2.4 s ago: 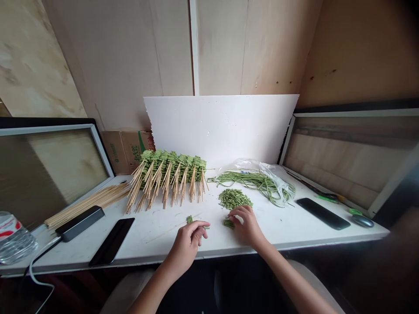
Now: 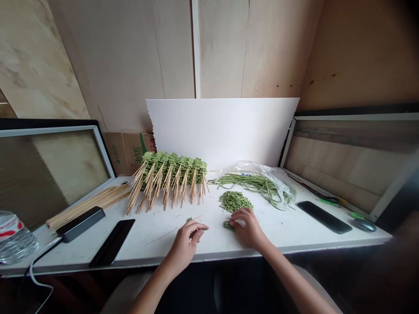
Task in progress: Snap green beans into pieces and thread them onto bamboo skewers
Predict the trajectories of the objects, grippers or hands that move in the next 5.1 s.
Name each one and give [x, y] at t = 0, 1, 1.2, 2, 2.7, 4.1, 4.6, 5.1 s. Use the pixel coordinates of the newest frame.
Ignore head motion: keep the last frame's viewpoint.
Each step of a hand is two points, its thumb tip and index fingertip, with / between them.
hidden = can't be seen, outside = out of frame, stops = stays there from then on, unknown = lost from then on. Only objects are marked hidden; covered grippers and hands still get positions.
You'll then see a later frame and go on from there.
green bean: [197, 231] [208, 236] [208, 243] [202, 237] [201, 235] [198, 233] [218, 222] [219, 223]
short green bean piece: hidden hidden hidden hidden hidden [224, 219] [237, 208] [233, 210]
left hand: [204, 228]/[209, 229] [210, 237]/[214, 237] [209, 241]/[214, 252] [212, 233]/[213, 240] [210, 236]/[208, 228] [207, 231]/[207, 235] [214, 215]/[216, 208] [169, 236]/[169, 236]
right hand: [229, 220]/[229, 222] [214, 235]/[214, 238] [214, 238]/[215, 245] [232, 217]/[229, 216] [225, 209]/[224, 216] [224, 220]/[222, 222] [238, 206]/[233, 208] [237, 207]/[232, 210]

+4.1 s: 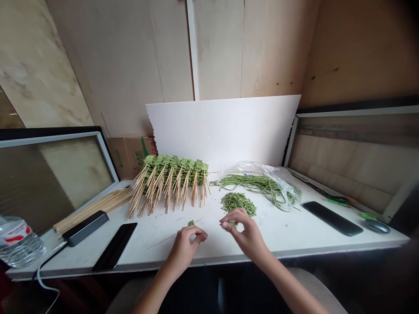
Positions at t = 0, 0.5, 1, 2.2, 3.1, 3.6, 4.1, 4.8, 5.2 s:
bamboo skewer with green bean pieces: [180, 230] [180, 230] [180, 230] [210, 222] [208, 224] [207, 225] [208, 226] [206, 219] [206, 220]
green bean: [198, 236] [219, 225] stops
short green bean piece: [224, 222] [238, 210] [233, 213] [231, 211] [234, 213] [232, 213] [230, 214] [232, 212] [240, 212]
left hand: [207, 234]/[208, 239] [215, 217]/[217, 210] [170, 239]/[171, 240] [193, 233]/[193, 236] [192, 233]/[192, 237] [190, 233]/[190, 238] [193, 235]/[194, 240] [190, 231]/[190, 233] [190, 231]/[191, 234]
right hand: [223, 223]/[222, 225] [238, 208]/[234, 210] [237, 209]/[232, 213] [242, 207]/[236, 207] [240, 209]/[237, 210] [238, 212]/[236, 212] [234, 215]/[231, 215] [238, 211]/[235, 210] [242, 207]/[240, 206]

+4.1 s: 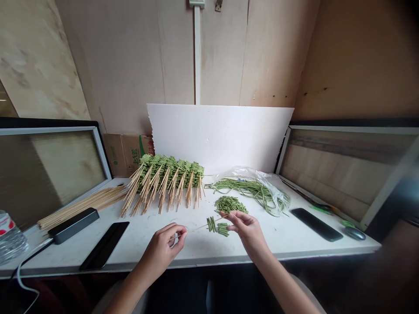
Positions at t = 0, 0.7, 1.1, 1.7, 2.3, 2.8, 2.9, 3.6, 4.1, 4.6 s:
bamboo skewer with green bean pieces: [202, 227] [200, 220] [200, 221] [202, 223] [200, 225] [200, 226] [200, 227] [193, 216] [191, 215] [194, 218]
green bean: [211, 228] [211, 228] [211, 228] [211, 228] [211, 228] [211, 228] [211, 228] [211, 228] [210, 220] [226, 213]
short green bean piece: [223, 215] [225, 214] [232, 214] [230, 213] [227, 215] [225, 216] [224, 216] hidden hidden hidden
left hand: [186, 234]/[187, 240] [184, 231]/[184, 233] [184, 231]/[184, 233] [186, 233]/[186, 236] [185, 232]/[185, 237] [183, 233]/[185, 237] [183, 233]/[185, 237] [179, 225]/[180, 228] [176, 225]/[177, 227] [180, 227]/[180, 229]
right hand: [227, 216]/[224, 217] [231, 213]/[228, 212] [235, 210]/[233, 209] [236, 210]/[233, 207] [233, 212]/[232, 210] [230, 214]/[229, 214] [230, 215]/[229, 214] [215, 224]/[212, 221] [208, 216]/[207, 216] [226, 209]/[226, 208]

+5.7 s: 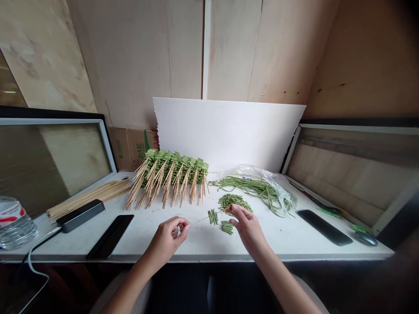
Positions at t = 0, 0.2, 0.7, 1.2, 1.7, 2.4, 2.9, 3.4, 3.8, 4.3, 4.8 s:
short green bean piece: hidden hidden hidden hidden hidden hidden [228, 224] [232, 209] [230, 210] [229, 212] [226, 212]
right hand: [234, 206]/[230, 207] [233, 207]/[229, 207] [234, 208]/[229, 209] [225, 213]/[222, 212] [229, 221]/[227, 223] [229, 219]/[226, 223] [227, 222]/[224, 224] [239, 205]/[234, 205] [237, 206]/[233, 207] [235, 207]/[231, 209] [233, 208]/[229, 209]

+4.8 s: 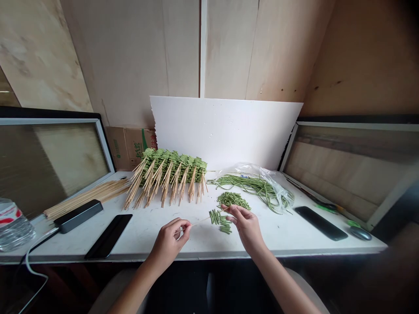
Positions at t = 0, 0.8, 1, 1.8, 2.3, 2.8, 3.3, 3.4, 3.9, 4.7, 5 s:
bamboo skewer with green bean pieces: [204, 220] [204, 217] [202, 215] [204, 217] [204, 217] [204, 219] [205, 218] [205, 219] [207, 219] [198, 213] [199, 213]
short green bean piece: hidden hidden hidden hidden hidden hidden hidden hidden hidden [222, 217] [228, 205]
left hand: [189, 228]/[190, 231] [189, 225]/[190, 228] [187, 224]/[189, 226] [189, 226]/[189, 228] [189, 227]/[190, 229] [188, 227]/[189, 229] [189, 227]/[191, 229] [189, 227]/[191, 229] [192, 228]/[193, 230] [184, 222]/[185, 224] [185, 223]/[186, 225]
right hand: [231, 206]/[228, 207] [223, 213]/[221, 210] [227, 210]/[224, 203] [235, 206]/[237, 202] [235, 205]/[231, 203] [232, 206]/[230, 205] [234, 205]/[230, 206] [233, 205]/[229, 206] [224, 212]/[222, 212] [224, 214]/[222, 214] [228, 205]/[226, 205]

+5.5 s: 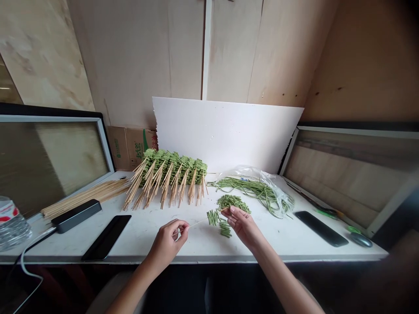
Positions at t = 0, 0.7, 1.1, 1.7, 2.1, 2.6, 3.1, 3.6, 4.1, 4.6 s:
short green bean piece: hidden hidden hidden hidden hidden [221, 218] [227, 209] [226, 209] [225, 209] [223, 210]
right hand: [232, 208]/[228, 208] [231, 210]/[229, 210] [230, 210]/[228, 211] [227, 211]/[224, 211] [226, 211]/[222, 207] [221, 216]/[222, 221] [232, 205]/[227, 206] stops

